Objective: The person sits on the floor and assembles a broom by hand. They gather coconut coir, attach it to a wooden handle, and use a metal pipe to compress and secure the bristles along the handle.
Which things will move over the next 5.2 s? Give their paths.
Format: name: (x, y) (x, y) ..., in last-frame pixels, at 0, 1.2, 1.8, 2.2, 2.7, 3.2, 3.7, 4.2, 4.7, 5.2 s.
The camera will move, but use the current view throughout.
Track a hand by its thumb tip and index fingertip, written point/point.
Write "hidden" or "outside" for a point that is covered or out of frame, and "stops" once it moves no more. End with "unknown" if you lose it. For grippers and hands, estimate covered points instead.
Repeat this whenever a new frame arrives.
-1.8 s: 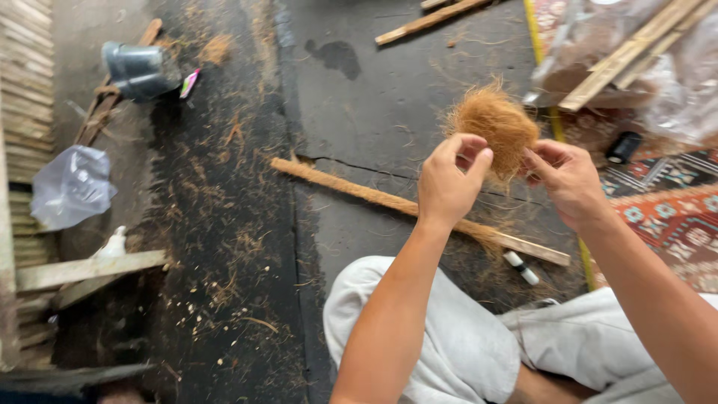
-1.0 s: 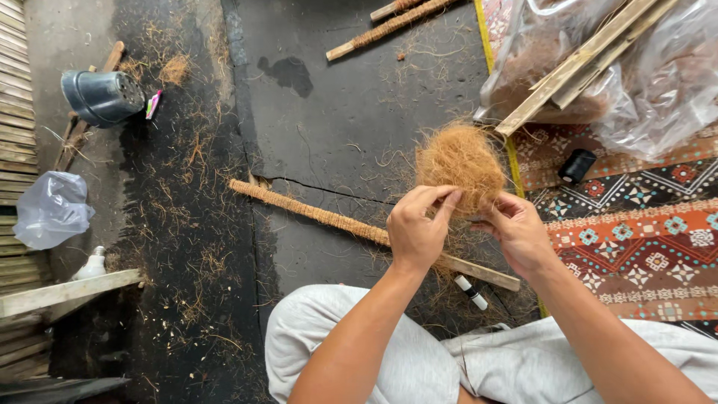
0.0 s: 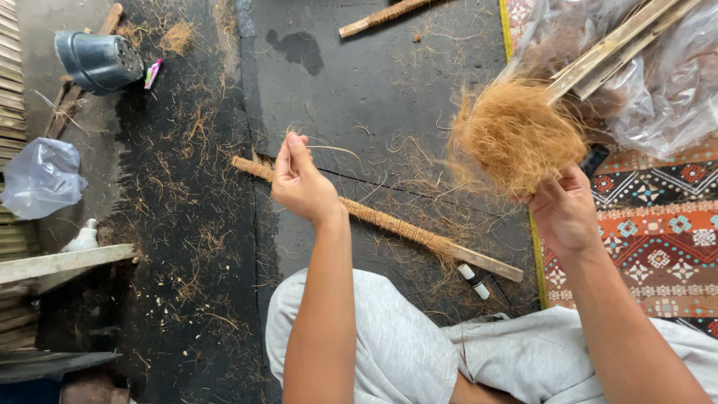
large clump of coconut coir: (518, 135) (460, 137) (498, 152) (510, 147) (488, 159) (490, 167) (485, 185) (484, 193) stops
left hand: (295, 139)/(295, 133) (477, 160)/(460, 118) (473, 193)/(457, 136) (477, 184)/(463, 146) (473, 200)/(457, 145) (484, 214)/(463, 149) (477, 195)/(459, 154) (460, 193)/(462, 163) (455, 189)/(461, 161) (480, 204)/(462, 163)
right hand: (548, 176)/(537, 155) (485, 165)/(477, 147) (476, 177)/(478, 151) (502, 174)/(500, 154) (486, 191)/(484, 161) (493, 191)/(485, 163) (487, 198)/(480, 171) (479, 212)/(472, 184) (479, 210)/(473, 187) (484, 203)/(479, 181)

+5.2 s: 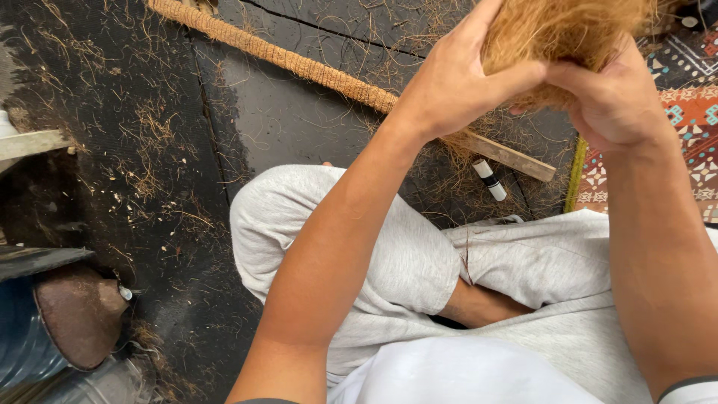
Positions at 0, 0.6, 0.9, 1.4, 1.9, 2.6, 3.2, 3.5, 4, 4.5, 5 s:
large clump of coconut coir: (564, 34) (552, 39) (560, 33) (564, 31) (600, 5) outside (703, 38) outside stops
small tuft of coconut coir: hidden hidden hidden hidden (470, 7) outside outside (493, 1) (472, 19) outside (491, 20)
left hand: (537, 64)/outside (482, 11)/outside (503, 11)/outside (506, 26)/(496, 12) outside outside outside outside (473, 15)/outside (425, 17)/outside (455, 41)/outside
right hand: (538, 64)/(537, 23) (558, 39)/(555, 8) (574, 25)/(572, 1) (560, 31)/(561, 5) (590, 6)/outside (607, 3)/outside (713, 1)/outside (521, 28)/(474, 48) outside (536, 58)/outside (550, 39)/outside

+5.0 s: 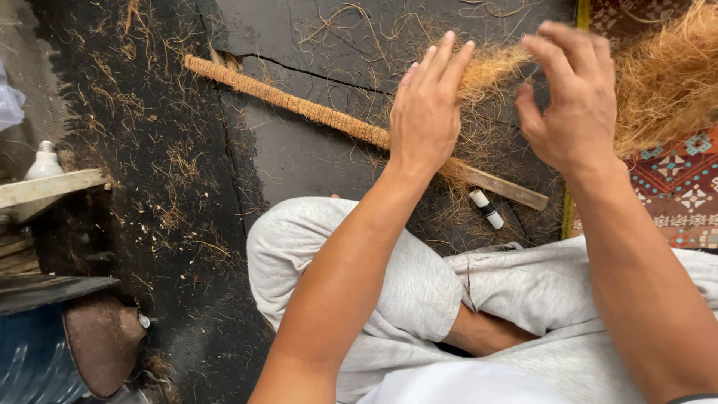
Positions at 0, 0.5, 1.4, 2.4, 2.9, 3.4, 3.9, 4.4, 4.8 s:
small tuft of coconut coir: (477, 73) (485, 116) (478, 95) (503, 55) (509, 65) (543, 62) (549, 59) (524, 85) (529, 94)
left hand: (447, 90)/(465, 42) (468, 150)/(490, 74) (455, 129)/(460, 84) (508, 73)/(496, 35) (518, 70)/(517, 54) (513, 76)/(508, 61) (506, 76)/(500, 70) (508, 77)/(525, 74) (512, 82)/(531, 78)
right hand: (529, 88)/(525, 55) (516, 125)/(504, 108) (553, 80)/(544, 62) (603, 32)/(573, 33) (529, 89)/(521, 61) (549, 75)/(552, 46) (539, 79)/(541, 52) (518, 100)/(509, 88) (521, 108)/(509, 90)

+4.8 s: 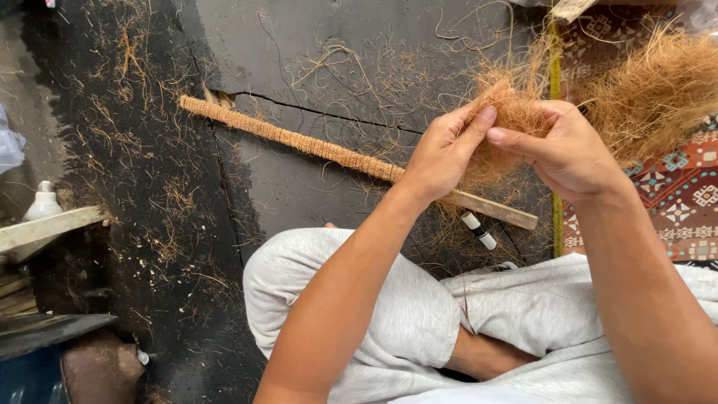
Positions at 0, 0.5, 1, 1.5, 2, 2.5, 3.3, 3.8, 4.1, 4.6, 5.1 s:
small tuft of coconut coir: (507, 121) (498, 146) (519, 142) (518, 133) (504, 118) (500, 121) (501, 123) (528, 108) (501, 129) (454, 84) (304, 101)
small white tube spool with black thread: (479, 230) (479, 230) (479, 230) (479, 230) (479, 230) (479, 230) (479, 230) (479, 230) (479, 230) (479, 230) (466, 223)
left hand: (490, 111)/(508, 105) (507, 124)/(525, 89) (523, 172)/(527, 101) (501, 110)/(511, 91) (496, 110)/(502, 112) (490, 119)/(502, 113) (493, 117)/(501, 110) (487, 105)/(482, 86) (497, 119)/(514, 94) (421, 58)/(451, 58) (250, 80)/(296, 108)
right hand: (500, 136)/(488, 119) (496, 149)/(482, 145) (533, 113)/(515, 117) (505, 138)/(495, 121) (504, 123)/(494, 106) (498, 110)/(507, 96) (497, 118)/(481, 104) (541, 85)/(525, 111) (510, 116)/(491, 126) (546, 136)/(564, 115) (460, 226)/(471, 211)

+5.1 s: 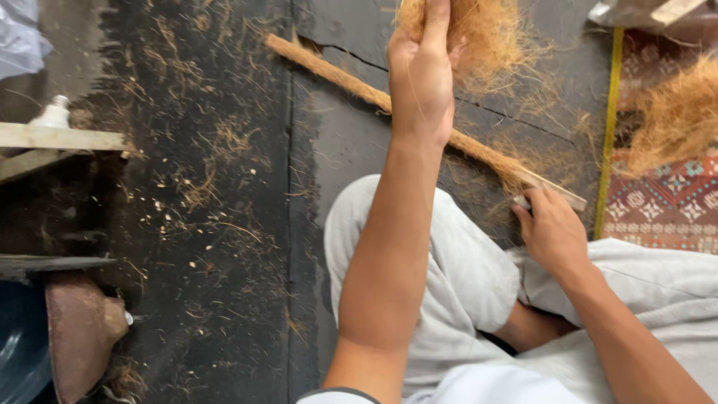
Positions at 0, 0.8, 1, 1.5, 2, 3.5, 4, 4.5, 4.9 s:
small tuft of coconut coir: (471, 36) (417, 50) (411, 41) (573, 126) (570, 166) (607, 232) (606, 233) (619, 238) (600, 231)
coir-wrapped wooden stick: (426, 122) (430, 123) (444, 128) (682, 128) outside outside outside outside outside
small white tube spool with black thread: (523, 204) (482, 151) (471, 137) (717, 160) outside outside outside outside outside
left hand: (433, 5)/(453, 44) (382, 21)/(415, 31) (373, 19)/(399, 17) (566, 103)/(611, 71) (576, 145)/(583, 145) (596, 216)/(623, 215) (568, 178)/(603, 221) (630, 208)/(638, 225) (651, 226)/(633, 219)
right hand: (514, 207)/(526, 195) (448, 152)/(471, 146) (461, 154)/(481, 150) (670, 164)/(647, 176) outside outside/(708, 135) outside outside outside

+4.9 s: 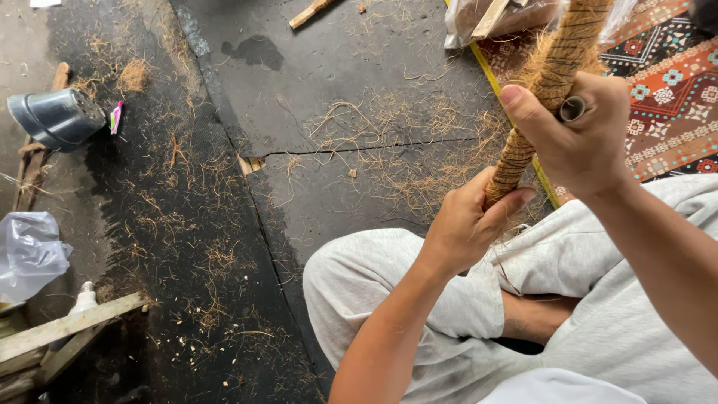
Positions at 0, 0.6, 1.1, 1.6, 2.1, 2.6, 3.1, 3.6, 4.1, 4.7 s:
small tuft of coconut coir: (499, 213) (496, 207) (536, 224) (559, 212) (604, 245) (578, 230) (602, 265) (597, 260) (521, 229) (443, 198)
coir-wrapped wooden stick: (547, 90) (514, 80) (678, 39) outside outside outside outside outside outside (571, 35)
small white tube spool with black thread: (572, 109) (659, 96) (632, 139) outside outside outside outside outside outside (632, 243)
left hand: (527, 194)/(519, 193) (516, 186)/(509, 198) (564, 232)/(543, 216) (568, 192)/(581, 193) (599, 223)/(613, 225) (577, 199)/(590, 204) (598, 230)/(591, 268) (639, 242)/(615, 250) (619, 217)/(580, 237) (530, 118)/(512, 150)
right hand: (517, 93)/(518, 102) (594, 104)/(593, 123) (571, 142)/(567, 157) (705, 107)/(680, 117) outside/(716, 116) (684, 102)/(670, 123) (701, 128)/(682, 136) (678, 114)/(690, 156) (672, 147)/(685, 149) (598, 237)/(594, 233)

